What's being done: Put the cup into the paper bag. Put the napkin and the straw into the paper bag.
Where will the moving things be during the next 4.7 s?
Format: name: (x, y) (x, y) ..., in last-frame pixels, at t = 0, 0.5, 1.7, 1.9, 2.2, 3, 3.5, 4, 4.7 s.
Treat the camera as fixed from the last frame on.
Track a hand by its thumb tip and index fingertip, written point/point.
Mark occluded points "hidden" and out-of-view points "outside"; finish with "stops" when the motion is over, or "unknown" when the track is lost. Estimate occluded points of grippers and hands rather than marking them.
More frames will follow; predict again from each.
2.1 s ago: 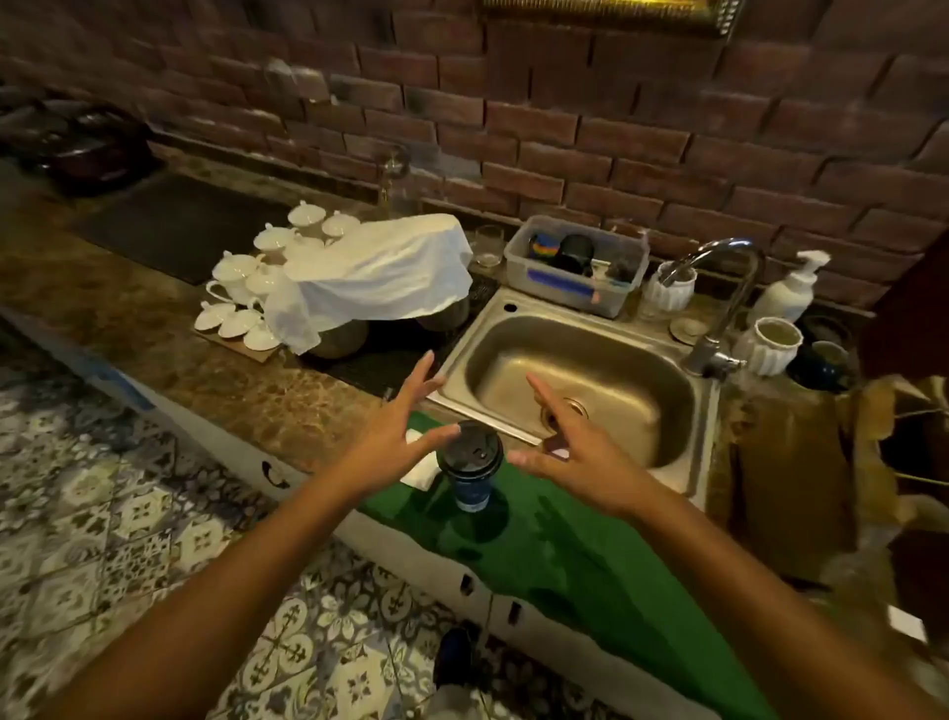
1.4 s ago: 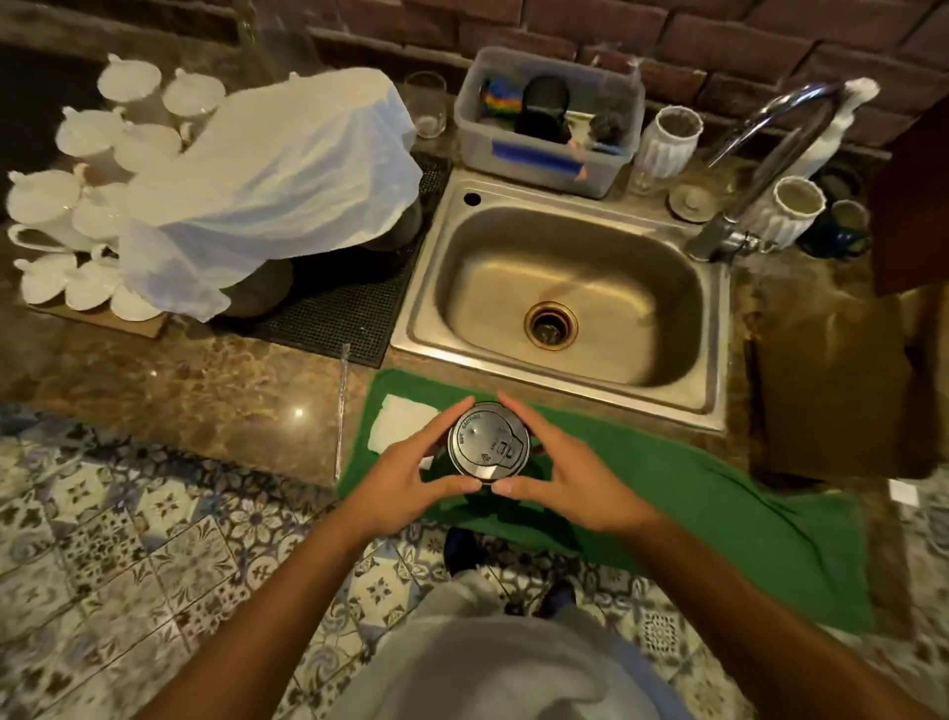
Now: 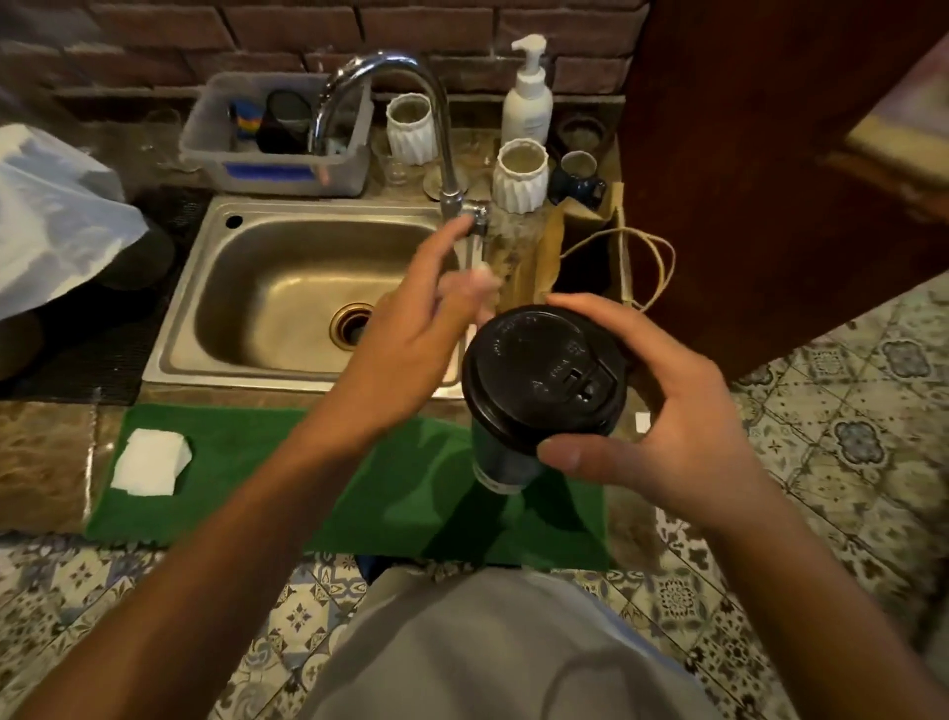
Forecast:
blue paper cup with black lid: (538, 393) (717, 305) (496, 377) (477, 400) (448, 412) (476, 423) stops
brown paper bag: (560, 267) (535, 319) (510, 425) (514, 417) (503, 418) (492, 410) (525, 410) (517, 436) (524, 428)
left hand: (495, 278)/(471, 214) (496, 308)/(499, 270) (434, 389)/(453, 350) (416, 394)/(427, 346) (410, 397)/(416, 348) (413, 393)/(421, 348) (440, 382)/(460, 342) (464, 411)/(458, 356) (53, 442)/(48, 405)
right hand: (543, 456)/(551, 300) (733, 326)/(734, 220) (505, 419)/(469, 315) (505, 433)/(466, 346) (488, 422)/(449, 357) (497, 327)/(508, 265) (584, 350)/(579, 299) (575, 353)/(610, 299) (47, 429)/(103, 361)

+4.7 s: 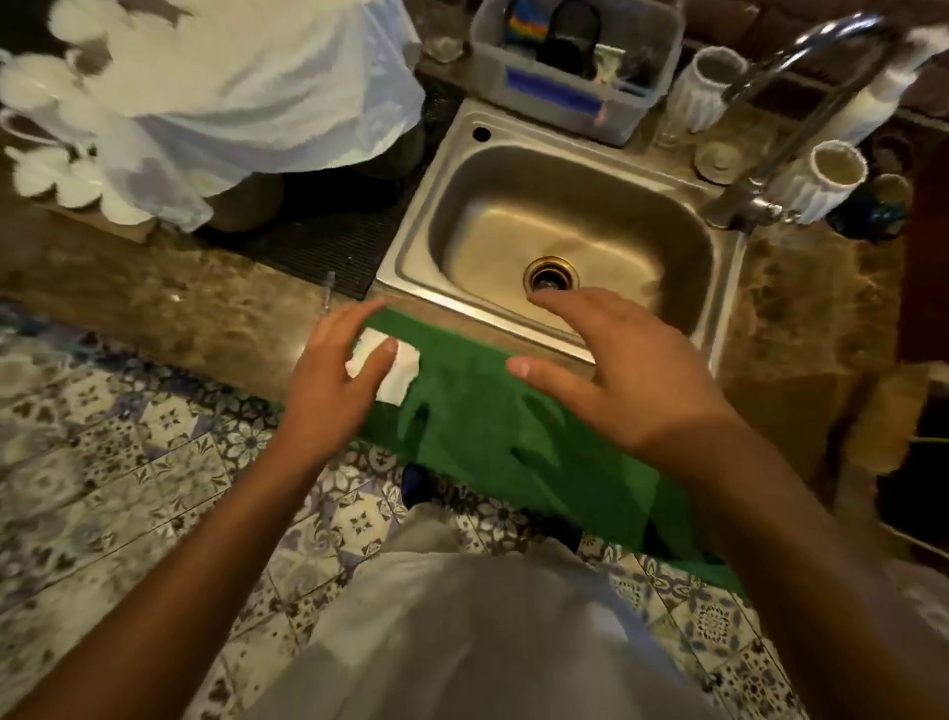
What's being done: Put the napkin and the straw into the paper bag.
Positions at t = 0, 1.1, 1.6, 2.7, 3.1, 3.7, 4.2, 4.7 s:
brown paper bag: (867, 453) (867, 453) (867, 453) (809, 498) (801, 492) (817, 504) (823, 496) (814, 485)
white napkin: (390, 367) (359, 360) (430, 321) outside outside outside stops
wrapped straw: (328, 294) (303, 310) (353, 272) (883, 452) (895, 410) outside outside outside
left hand: (391, 341)/(384, 299) (307, 347)/(307, 332) (357, 302)/(355, 250) (896, 473)/(864, 389) (834, 456)/(856, 388) (844, 489)/(910, 415) (840, 480)/(896, 391) (822, 470)/(873, 389)
right hand: (514, 355)/(528, 287) (391, 367)/(406, 364) (471, 335)/(475, 323) outside outside/(947, 488) outside outside outside/(940, 481)

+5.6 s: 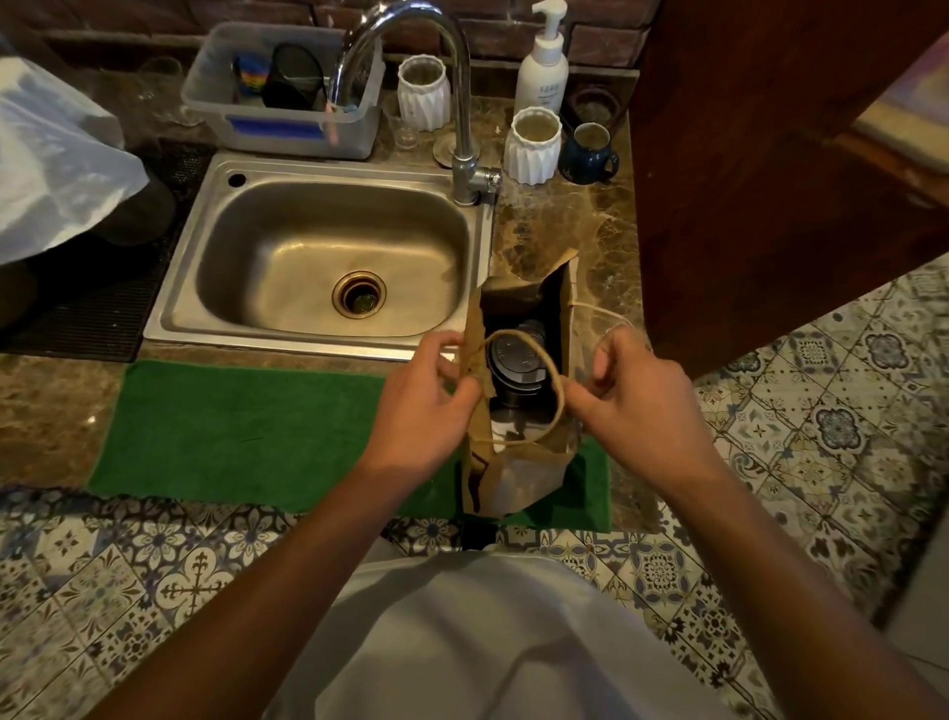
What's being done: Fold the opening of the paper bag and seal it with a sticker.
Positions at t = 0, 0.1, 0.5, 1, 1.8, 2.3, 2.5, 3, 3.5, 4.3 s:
brown paper bag: (522, 404) (523, 404) (503, 389) (507, 367) (486, 367) (485, 366) (487, 370) (497, 372) (508, 370) (502, 379)
left hand: (470, 374)/(463, 329) (479, 380)/(477, 356) (474, 326)/(487, 347) (501, 343)/(508, 322) (433, 366)/(459, 319) (414, 364)/(443, 315) (419, 366)/(424, 287) (413, 381)/(447, 321) (498, 335)/(493, 339) (479, 342)/(478, 339)
right hand: (556, 375)/(592, 376) (556, 386)/(585, 396) (515, 400)/(533, 399) (502, 372)/(505, 396) (623, 293)/(595, 299) (540, 322)/(522, 283) (556, 318)/(540, 296) (568, 332)/(562, 316) (576, 325)/(581, 313) (496, 339)/(495, 331)

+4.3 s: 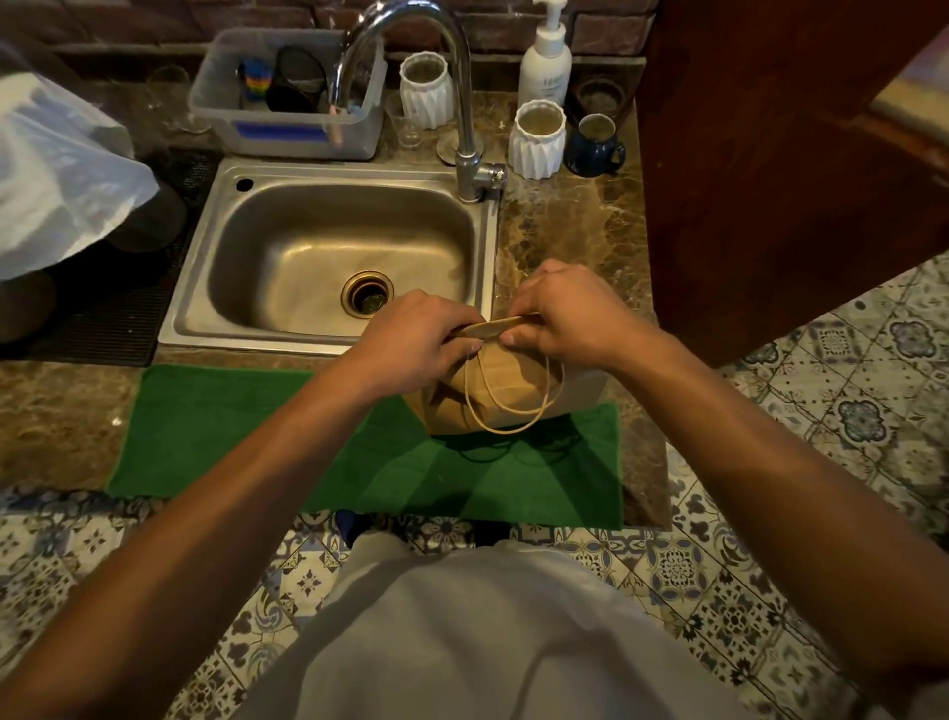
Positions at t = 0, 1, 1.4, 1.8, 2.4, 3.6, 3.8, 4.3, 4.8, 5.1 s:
brown paper bag: (507, 377) (512, 372) (514, 367) (513, 367) (500, 367) (501, 382) (499, 381) (508, 385) (501, 395) (498, 410)
white square sticker: (665, 386) (665, 386) (665, 386) (662, 388) (659, 387) (489, 351) (499, 348) stops
left hand: (483, 340)/(483, 337) (462, 333)/(475, 325) (462, 332)/(469, 332) (455, 335)/(463, 335) (444, 339)/(447, 345) (462, 387)/(464, 396) (458, 387)/(461, 394) (468, 395)/(467, 402) (462, 384)/(457, 394) (457, 380)/(451, 390)
right hand: (500, 337)/(500, 329) (586, 319)/(582, 303) (664, 284)/(661, 280) (670, 384)/(671, 393) (677, 378)/(675, 382) (493, 344)/(511, 353) (506, 340)/(523, 350) (489, 340)/(520, 363) (510, 356)/(533, 342) (497, 355)/(500, 327)

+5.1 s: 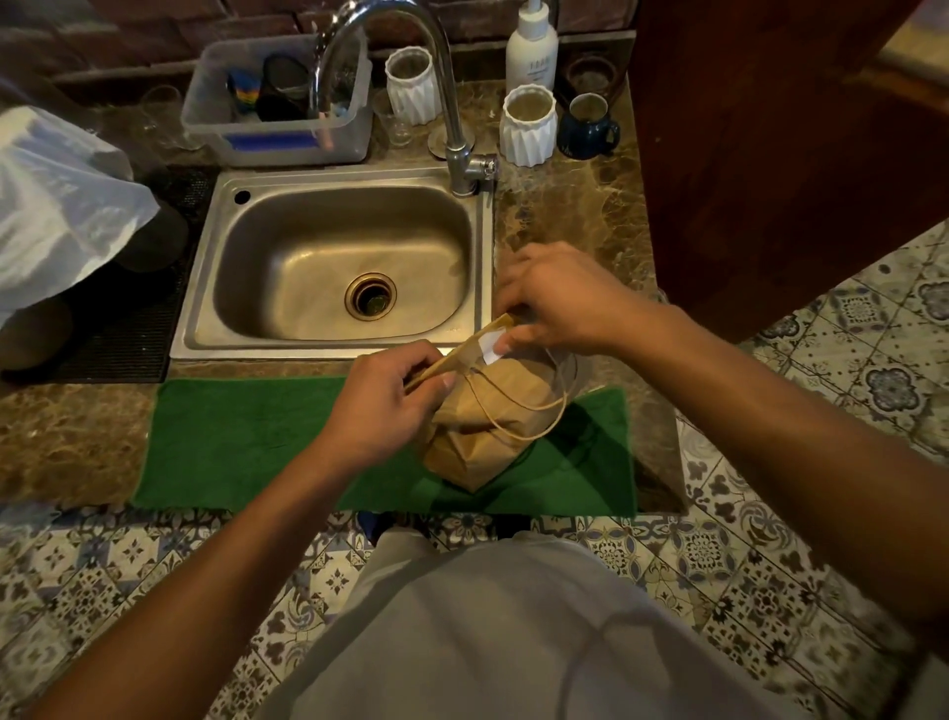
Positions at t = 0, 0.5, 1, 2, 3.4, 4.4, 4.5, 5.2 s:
brown paper bag: (497, 404) (499, 398) (500, 402) (506, 408) (509, 407) (508, 397) (507, 399) (510, 370)
white square sticker: (492, 346) (493, 344) (491, 358) (496, 367) (505, 365) (495, 362) (494, 366) (517, 310)
left hand: (453, 376)/(448, 387) (493, 354)/(483, 356) (493, 361)/(474, 369) (497, 352)/(476, 374) (503, 348)/(481, 376) (435, 389)/(420, 400) (429, 390)/(418, 403) (464, 361)/(476, 369)
right hand: (493, 349)/(495, 320) (489, 351)/(499, 330) (482, 347)/(496, 346) (494, 374)/(509, 363) (509, 341)/(513, 339) (568, 332)/(571, 323) (569, 336)/(569, 328) (523, 305)/(538, 340)

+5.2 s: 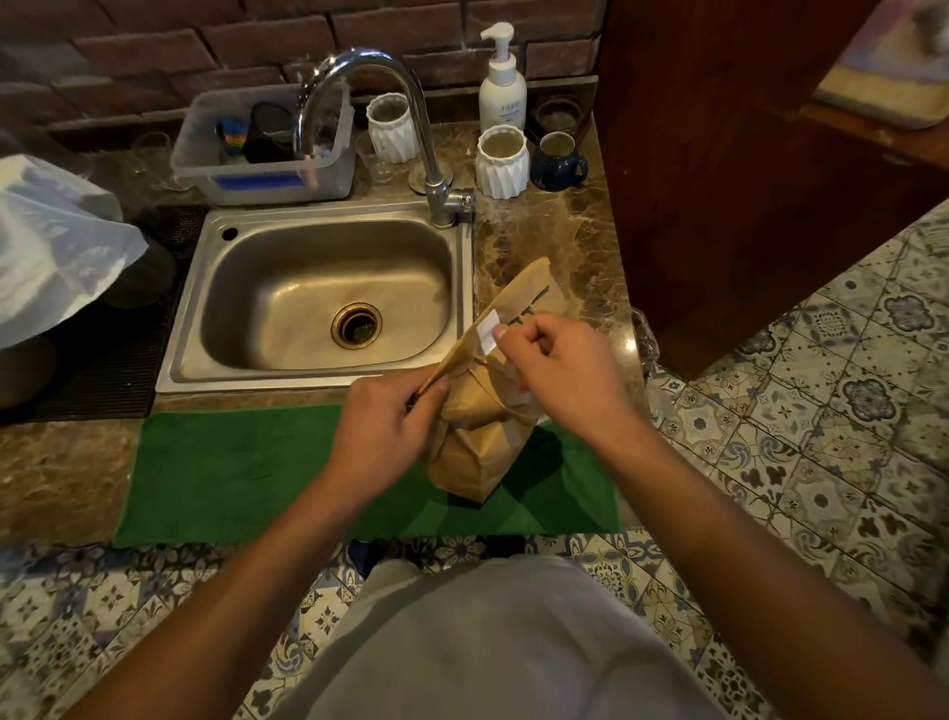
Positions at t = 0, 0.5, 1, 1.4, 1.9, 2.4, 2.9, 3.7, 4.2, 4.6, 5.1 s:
brown paper bag: (486, 389) (492, 416) (465, 451) (466, 515) (590, 702) outside outside outside hidden hidden hidden
white square sticker: (488, 331) (496, 362) (480, 400) (502, 471) (682, 711) outside outside outside hidden hidden hidden
left hand: (443, 382)/(454, 390) (418, 398)/(432, 392) (386, 380)/(410, 351) (433, 423)/(451, 405) (627, 632)/(654, 640) outside outside unknown
right hand: (495, 326)/(511, 359) (554, 325)/(559, 275) (582, 415)/(570, 402) (615, 528)/(607, 505) (620, 682)/(670, 637) outside outside unknown

